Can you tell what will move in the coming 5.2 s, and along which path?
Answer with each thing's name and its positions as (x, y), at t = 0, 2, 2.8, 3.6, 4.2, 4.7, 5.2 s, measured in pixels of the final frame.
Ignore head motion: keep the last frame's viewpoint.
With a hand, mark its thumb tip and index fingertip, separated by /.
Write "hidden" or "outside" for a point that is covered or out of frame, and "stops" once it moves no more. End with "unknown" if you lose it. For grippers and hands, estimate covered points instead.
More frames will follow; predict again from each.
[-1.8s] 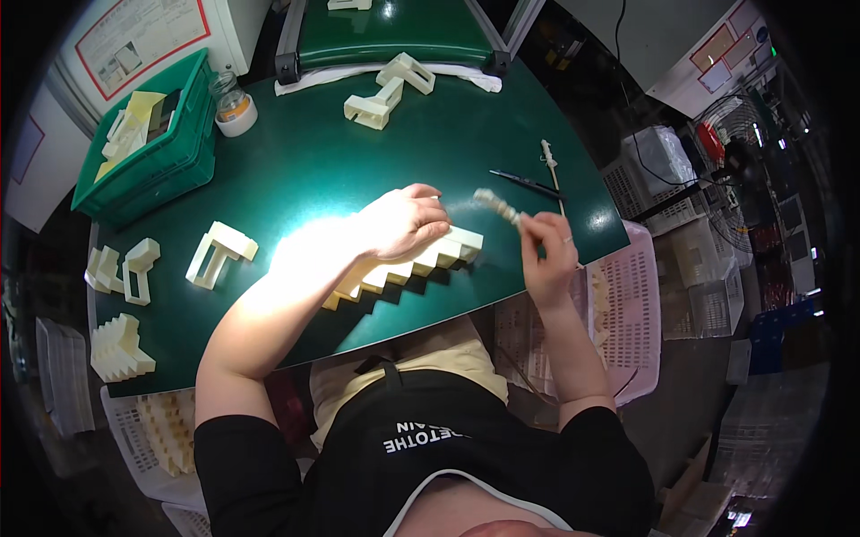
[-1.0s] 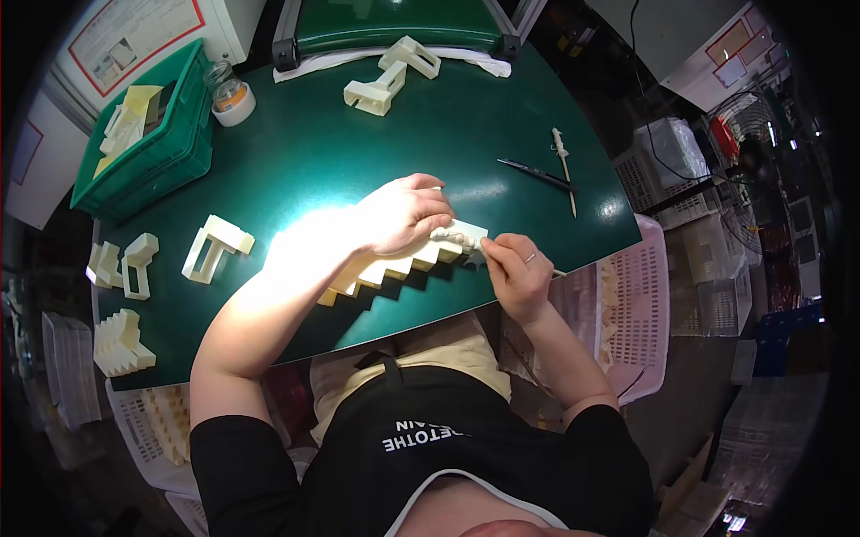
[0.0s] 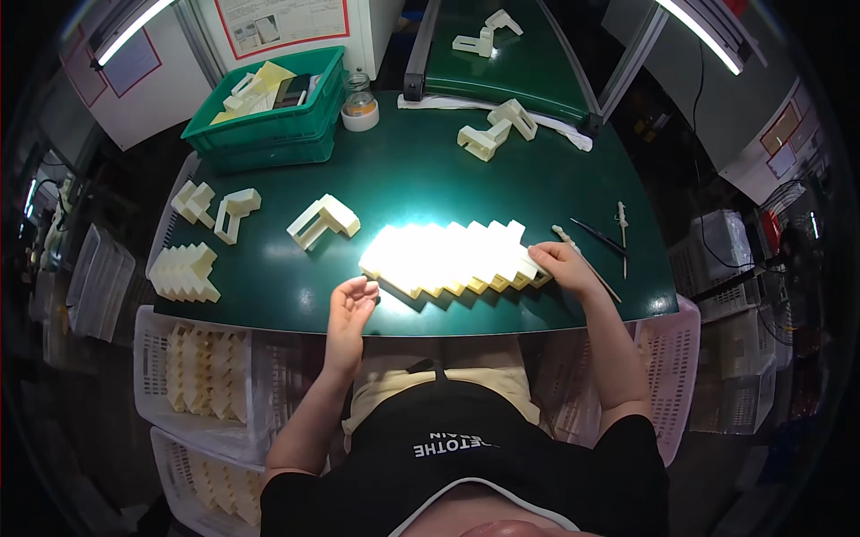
long nested stack of cream plastic brackets: (454, 259) (577, 404) (564, 390) (564, 389) (574, 393) (561, 379) (481, 291)
yellow air blow gun: hidden (613, 460) (630, 444) (600, 471) (611, 469) stops
left hand: (365, 299)/(362, 277) (578, 384)/(605, 349) (563, 373)/(582, 339) (562, 369)/(581, 334) (570, 374)/(593, 337) (561, 371)/(580, 322) (451, 309)/(418, 261)
right hand: (532, 249)/(527, 256) (581, 460)/(609, 460) (588, 461)/(589, 461) (570, 486)/(571, 487) (595, 468)/(609, 470) (511, 449)/(509, 427) (513, 396)/(520, 364)

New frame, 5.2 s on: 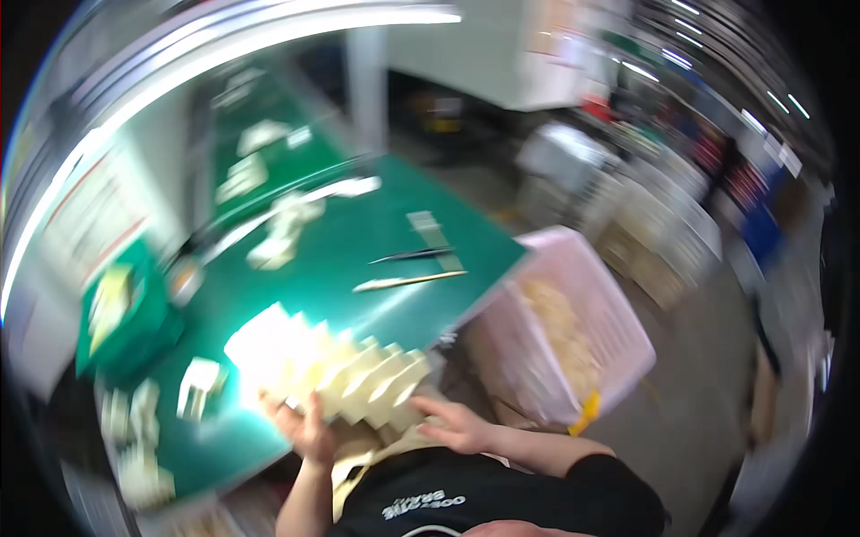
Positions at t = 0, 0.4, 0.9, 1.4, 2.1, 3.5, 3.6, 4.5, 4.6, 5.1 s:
wooden swab stick with cloth tip: (410, 281) (410, 281) (410, 281) (410, 281) (410, 281) (410, 281) (410, 281) (412, 282) (414, 272) (317, 294)
long nested stack of cream plastic brackets: (329, 369) (241, 468) outside outside outside hidden hidden hidden hidden hidden
cream plastic corner bracket: (202, 385) (202, 385) (202, 385) (202, 385) (202, 385) (202, 385) (202, 385) (210, 377) (208, 377) (219, 373)
left hand: (313, 397)/(266, 375) (244, 497)/(199, 508) outside outside outside (146, 512)/(129, 501) (156, 472)/(139, 448) (209, 375)/(194, 359) (204, 377)/(183, 364) (205, 370)/(205, 377)
right hand: (421, 431)/(411, 402) (351, 451)/(320, 436) (265, 526)/(251, 529) (217, 529)/(211, 526) (217, 526)/(207, 512) (150, 532)/(127, 521) (196, 518)/(163, 500) (428, 277)/(423, 264) (428, 276)/(426, 269) (323, 296)/(309, 285)

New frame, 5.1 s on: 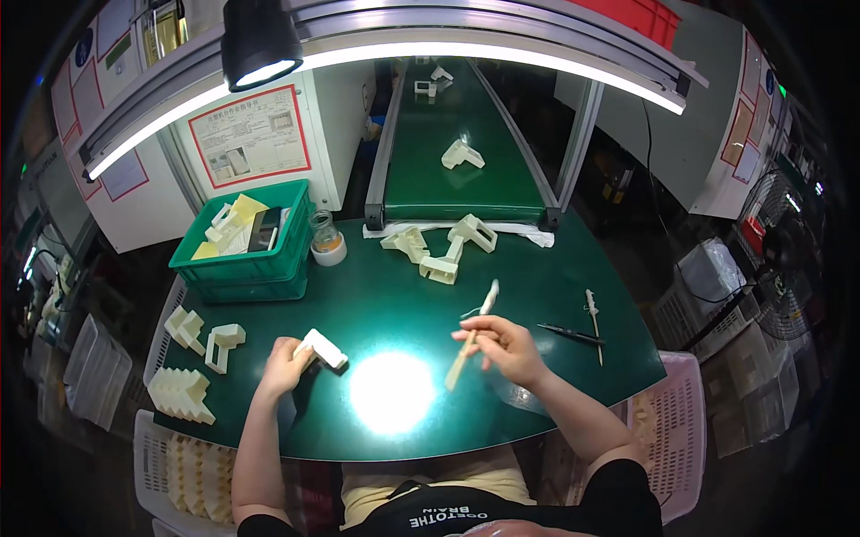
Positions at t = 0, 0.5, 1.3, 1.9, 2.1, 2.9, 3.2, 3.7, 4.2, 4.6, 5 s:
wooden swab stick with cloth tip: (472, 336) (468, 330) (440, 393) (461, 357) (463, 344) (474, 340) (474, 337) (472, 336) (551, 316) (509, 372) (476, 386)
black trimming knife: (571, 333) (571, 333) (571, 333) (571, 333) (571, 333) (571, 333) (571, 333) (571, 333) (532, 349) (492, 364) (452, 377)
cream plastic corner bracket: (320, 352) (391, 341) (394, 345) (399, 351) (400, 360) (393, 353) (390, 351) (383, 345) (392, 351) (417, 367) (422, 372)
left hand: (311, 347)/(306, 351) (374, 342)/(385, 339) (409, 369)/(391, 334) (407, 378)/(399, 349) (407, 388)/(407, 362) (379, 348)/(398, 347) (356, 337)/(402, 341) (353, 337)/(399, 339) (400, 377)/(398, 354) (413, 383)/(402, 364) (416, 382)/(405, 362)
right hand: (479, 342)/(469, 325) (464, 318)/(451, 314) (421, 357)/(415, 352) (444, 336)/(432, 346) (466, 325)/(448, 339) (478, 324)/(462, 331) (470, 321)/(457, 332) (466, 318)/(454, 330) (536, 322)/(537, 307) (487, 369)/(485, 352) (449, 384)/(454, 372)

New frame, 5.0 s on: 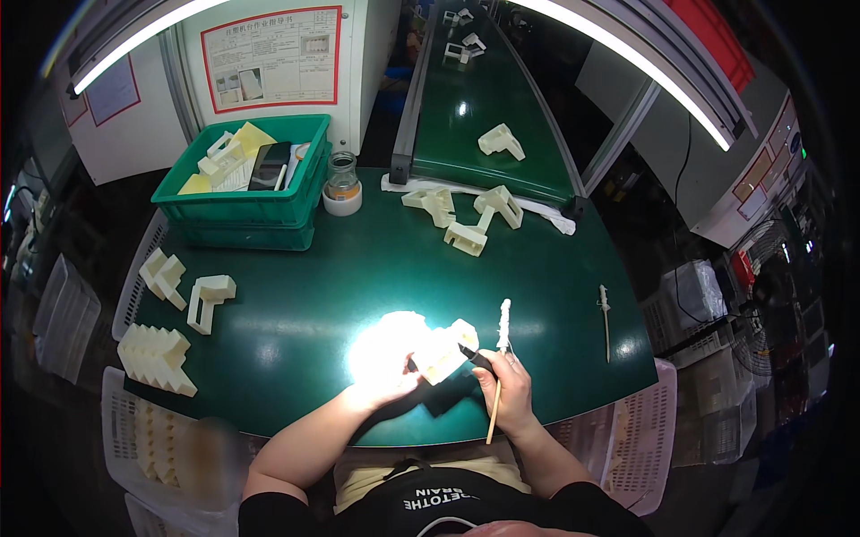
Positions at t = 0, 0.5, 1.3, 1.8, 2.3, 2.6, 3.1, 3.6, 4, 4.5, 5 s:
wooden swab stick with cloth tip: (499, 371) (512, 358) (337, 321) (261, 305) (222, 281) (242, 284) (284, 283) (398, 263) (480, 244) (516, 306) (514, 311)
black trimming knife: (480, 360) (498, 346) (505, 325) (505, 325) (505, 325) (505, 325) (505, 325) (505, 325) (505, 325) (493, 319) (499, 308)
cream plastic corner bracket: (445, 350) (430, 324) (292, 304) (234, 298) (210, 276) (225, 274) (276, 270) (286, 277) stops
cream plastic corner bracket: (210, 301) (210, 301) (211, 292) (215, 300) (195, 280) (210, 278) (259, 274) (264, 280) stops
nested pair of cream plastic brackets: (163, 277) (163, 277) (163, 277) (170, 280) (183, 281) (201, 277) (245, 275) (234, 279) stops
cream plastic corner bracket: (468, 235) (468, 235) (468, 235) (468, 235) (468, 235) (468, 235) (468, 235) (468, 235) (456, 251) (427, 315) (420, 312)
left hand: (436, 362)/(429, 339) (430, 359)/(426, 334) (215, 284)/(201, 274) (150, 260)/(135, 257) (168, 285)/(167, 276) (197, 285)/(189, 266) (246, 289)/(233, 265) (240, 310)/(229, 274) (402, 331)/(391, 284) (401, 312)/(426, 314) (401, 311)/(444, 316)
right hand: (476, 368)/(481, 355) (490, 352)/(494, 336) (309, 336)/(322, 328) (240, 336)/(247, 281) (209, 301)/(211, 263) (227, 301)/(227, 262) (266, 304)/(284, 275) (381, 261)/(376, 246) (460, 251)/(464, 235) (490, 325)/(501, 296) (494, 316)/(497, 304)

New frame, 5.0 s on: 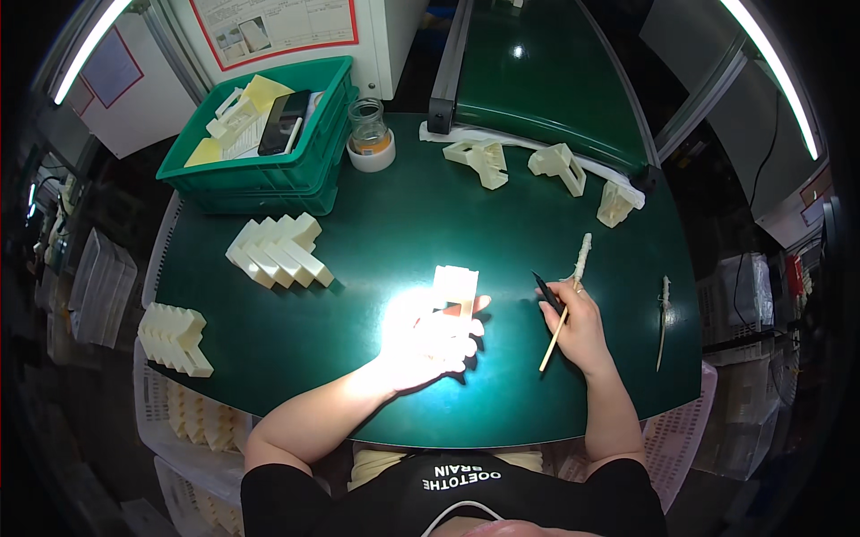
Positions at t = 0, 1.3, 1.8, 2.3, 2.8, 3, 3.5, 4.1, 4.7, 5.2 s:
wooden swab stick with cloth tip: (567, 302) (541, 335) (532, 371) (539, 348) (484, 312) (444, 249) (503, 141) (571, 291) (540, 310) (529, 319)
black trimming knife: (551, 297) (513, 324) (522, 392) (516, 367) (472, 320) (444, 249) (485, 132) (566, 290) (528, 306) (511, 306)
cream plastic corner bracket: (454, 303) (472, 323) (464, 301) (475, 314) (428, 276) (386, 226) (323, 246) stops
cream plastic corner bracket: (478, 160) (478, 160) (478, 160) (478, 160) (478, 160) (478, 160) (476, 156) (455, 298) (438, 295) (458, 299)
left hand: (431, 299)/(484, 303) (464, 337)/(456, 322) (467, 336)/(451, 305) (472, 339)/(457, 322) (441, 289)/(444, 274) (298, 226)/(265, 219) (293, 242)/(257, 225) (446, 304)/(467, 296) (409, 271)/(467, 285) (460, 335)/(443, 297)
right hand: (544, 305)/(549, 291) (507, 333)/(515, 323) (539, 385)/(510, 353) (527, 350)/(520, 359) (449, 318)/(460, 290) (423, 262)/(426, 245) (461, 154)/(484, 126) (533, 281)/(535, 268) (506, 311)/(508, 303) (509, 315)/(510, 303)

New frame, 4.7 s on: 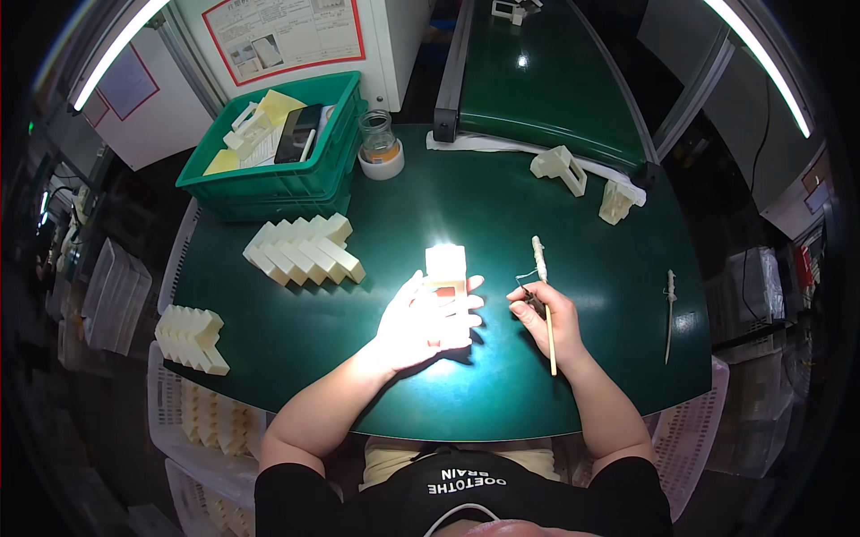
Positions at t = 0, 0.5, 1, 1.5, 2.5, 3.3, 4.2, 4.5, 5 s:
wooden swab stick with cloth tip: (546, 305) (535, 311) (533, 319) (533, 320) (576, 303) (460, 224) (528, 304) (539, 306) (540, 313)
black trimming knife: (533, 301) (516, 299) (508, 300) (517, 332) (576, 326) (455, 231) hidden hidden (529, 322)
cream plastic corner bracket: (447, 293) (466, 295) (471, 308) (455, 281) (469, 281) (360, 245) stops
cream plastic corner bracket: (559, 168) (559, 168) (559, 168) (559, 168) (559, 168) (559, 168) (484, 307) (463, 307) (459, 302)
left hand: (420, 270)/(475, 282) (469, 329)/(452, 293) (459, 324)/(458, 303) (466, 323)/(452, 286) (468, 320)/(460, 285) (483, 341)/(497, 331) (453, 317)/(469, 291) (436, 282)/(480, 282) (422, 275)/(472, 281)
right hand: (513, 307)/(515, 299) (515, 308)/(515, 297) (511, 313)/(514, 303) (527, 318)/(514, 331) (596, 326)/(555, 313) (436, 232)/(430, 220) (499, 316)/(494, 300) (503, 316)/(507, 302) (507, 323)/(507, 313)

